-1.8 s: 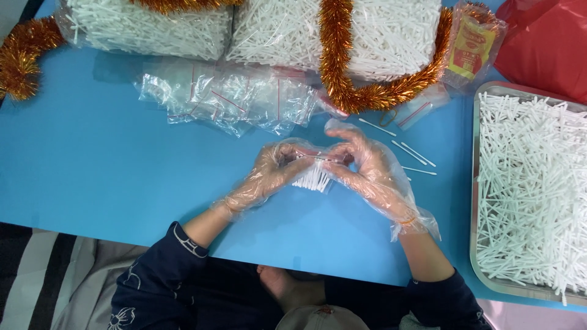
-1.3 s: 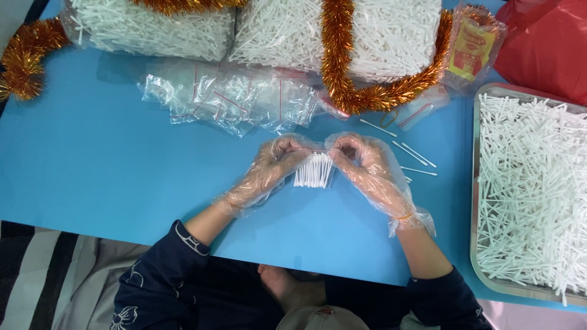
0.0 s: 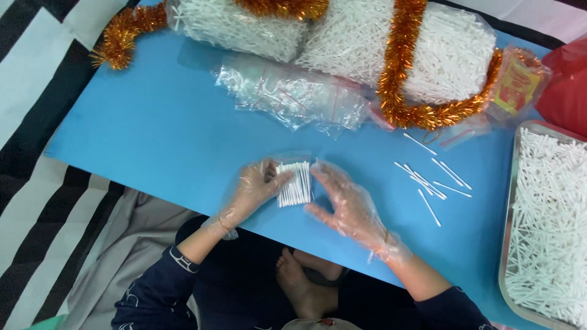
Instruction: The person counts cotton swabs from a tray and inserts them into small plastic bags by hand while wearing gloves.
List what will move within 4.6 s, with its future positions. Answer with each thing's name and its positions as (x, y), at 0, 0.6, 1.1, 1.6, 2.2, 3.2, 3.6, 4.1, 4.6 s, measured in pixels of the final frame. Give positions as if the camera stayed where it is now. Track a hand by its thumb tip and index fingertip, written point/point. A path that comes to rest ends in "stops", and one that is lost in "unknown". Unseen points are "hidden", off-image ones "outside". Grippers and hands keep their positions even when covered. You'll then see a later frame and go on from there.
small zip bag filled with cotton swabs: (294, 182) (215, 147) (167, 103) (165, 96) stops
small bunch of white cotton swabs: (429, 182) (429, 182) (429, 182) (429, 182) (429, 182) (429, 182) (429, 182) (420, 188) (406, 186)
left hand: (293, 177)/(280, 177) (211, 167)/(194, 137) (160, 122)/(137, 98) (148, 116)/(132, 98) (153, 116)/(136, 107) (318, 213)/(303, 184) (395, 216)/(399, 165) (422, 187)/(438, 175) (418, 180)/(427, 173)
right hand: (305, 207)/(311, 170) (213, 163)/(211, 144) (162, 109)/(161, 100) (177, 104)/(156, 86) (178, 107)/(154, 85) (310, 206)/(297, 176) (391, 210)/(415, 182) (427, 195)/(448, 179) (411, 198)/(425, 192)

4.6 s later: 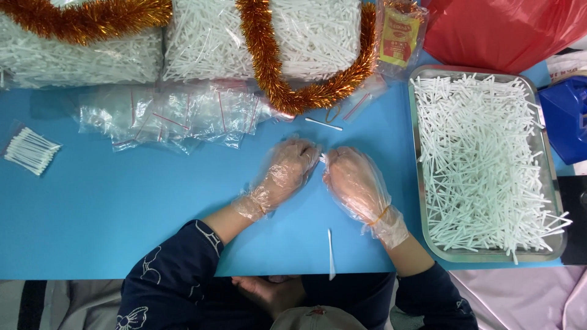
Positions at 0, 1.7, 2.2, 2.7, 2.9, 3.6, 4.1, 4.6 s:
small bunch of white cotton swabs: (324, 159) (323, 156) (317, 164) (313, 166) (314, 167) (298, 150) (301, 156) (320, 173)
left hand: (315, 159)/(320, 149) (314, 165)/(320, 161) (314, 181)/(317, 183) (314, 183)/(317, 184) (318, 181)/(320, 181) (303, 157)/(311, 159) (301, 162)/(313, 166) (317, 182)/(318, 197)
right hand: (322, 173)/(334, 163) (348, 147)/(326, 136) (302, 161)/(295, 156) (308, 170)/(303, 159) (321, 167)/(322, 156) (325, 169)/(327, 163) (301, 180)/(306, 179) (325, 166)/(313, 166)

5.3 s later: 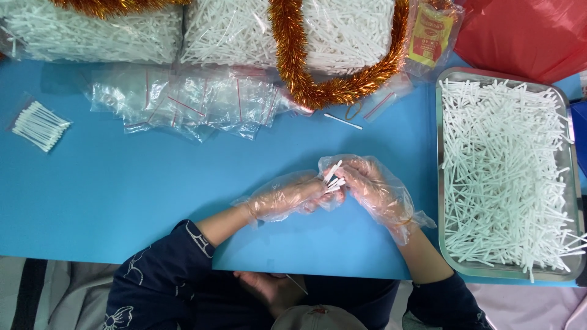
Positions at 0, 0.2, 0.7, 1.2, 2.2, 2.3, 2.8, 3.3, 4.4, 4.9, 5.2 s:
small bunch of white cotton swabs: (333, 179) (332, 175) (333, 175) (316, 151) hidden hidden hidden (326, 178) (323, 177) (322, 176) (312, 164)
single white cotton swab: hidden hidden hidden hidden hidden hidden hidden hidden hidden (330, 184) (350, 162)
left hand: (328, 186)/(325, 191) (323, 182)/(320, 194) (323, 191)/(328, 190) (311, 157)/(320, 166) (321, 197)/(322, 189) (320, 199)/(328, 183) (310, 188)/(310, 193) (318, 191)/(314, 198) (320, 181)/(309, 199) (328, 184)/(315, 198) (318, 167)/(314, 184)
right hand: (338, 164)/(336, 182) (336, 169)/(340, 168) (338, 173)/(330, 166) (374, 141)/(375, 141) (319, 185)/(322, 168) (321, 188)/(322, 165) (314, 190)/(307, 171) (320, 182)/(322, 153) (324, 177)/(325, 154) (325, 176)/(330, 149) (368, 148)/(362, 131)

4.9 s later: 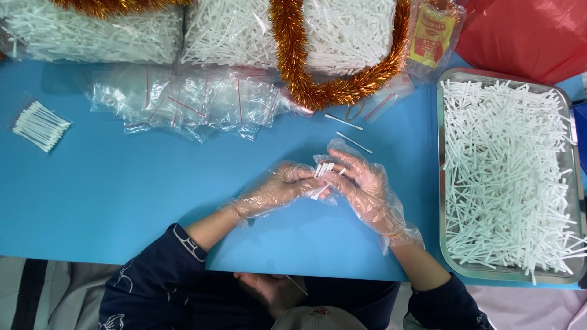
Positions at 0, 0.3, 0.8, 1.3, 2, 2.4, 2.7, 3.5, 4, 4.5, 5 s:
small bunch of white cotton swabs: (322, 176) (313, 164) (322, 175) hidden hidden (241, 184) (238, 173) (230, 171) stops
single white cotton swab: (330, 184) (350, 162) (340, 151) stops
left hand: (328, 184)/(316, 199) (319, 168)/(314, 185) (327, 185)/(317, 189) (322, 196)/(316, 193) (242, 198)/(234, 197) (222, 208)/(199, 174) (209, 205)/(193, 166) (221, 214)/(216, 197) (299, 224)/(301, 196) (429, 201)/(438, 170) (473, 167)/(486, 127)
right hand: (326, 176)/(331, 150) (368, 148)/(362, 131) (334, 167)/(340, 142) (321, 191)/(313, 184) (226, 185)/(225, 188) (208, 171)/(200, 166) (226, 169)/(205, 160) (228, 199)/(227, 191) (301, 204)/(298, 194) (449, 204)/(464, 176) (505, 172)/(564, 143)

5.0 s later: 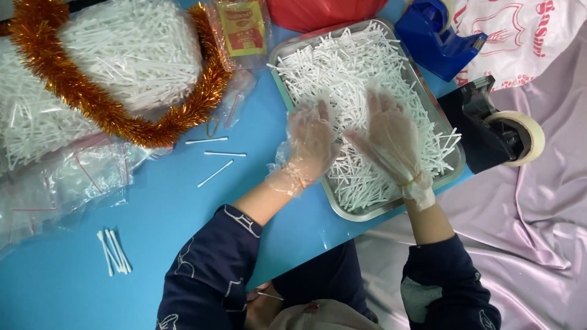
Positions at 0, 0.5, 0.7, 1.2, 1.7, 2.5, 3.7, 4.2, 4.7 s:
handful of white cotton swabs: hidden (347, 130) (350, 122) (352, 97) (350, 109) (232, 143) (197, 184) (195, 180) (187, 190)
left hand: (327, 137)/(317, 99) (332, 108)/(332, 119) (340, 104)/(336, 116) (341, 112)/(346, 92) (351, 118)/(352, 93) (226, 137)/(225, 141) (205, 219)/(160, 192) (184, 194)/(180, 206) (181, 199)/(180, 207)
right hand: (339, 135)/(368, 89) (346, 121)/(357, 92) (351, 117)/(365, 94) (363, 119)/(373, 75) (353, 116)/(354, 94) (250, 147)/(242, 140) (218, 156)/(221, 133) (207, 197)/(182, 175) (197, 196)/(186, 177)

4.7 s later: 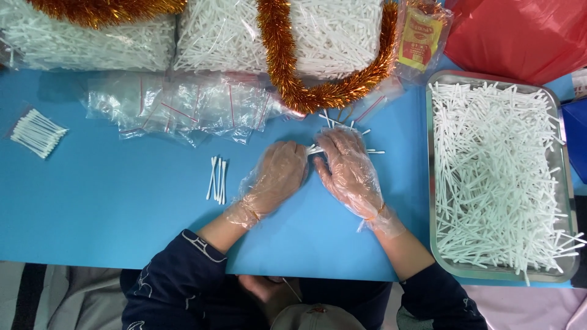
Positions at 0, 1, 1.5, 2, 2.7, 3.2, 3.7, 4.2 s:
handful of white cotton swabs: (314, 149) (318, 154) (309, 149) (318, 155) (311, 147) (326, 165) (324, 167) (321, 159)
left hand: (304, 155)/(299, 162) (311, 158)/(317, 168) (309, 146)/(317, 158) (313, 158)/(321, 170) (311, 151)/(323, 159) (317, 176)/(325, 183) (321, 168)/(326, 183) (316, 165)/(325, 171)
right hand: (316, 159)/(317, 138) (330, 152)/(331, 149) (337, 157)/(332, 138) (337, 162)/(336, 162) (344, 158)/(340, 155) (322, 172)/(328, 151) (370, 159)/(366, 155) (345, 160)/(338, 143)

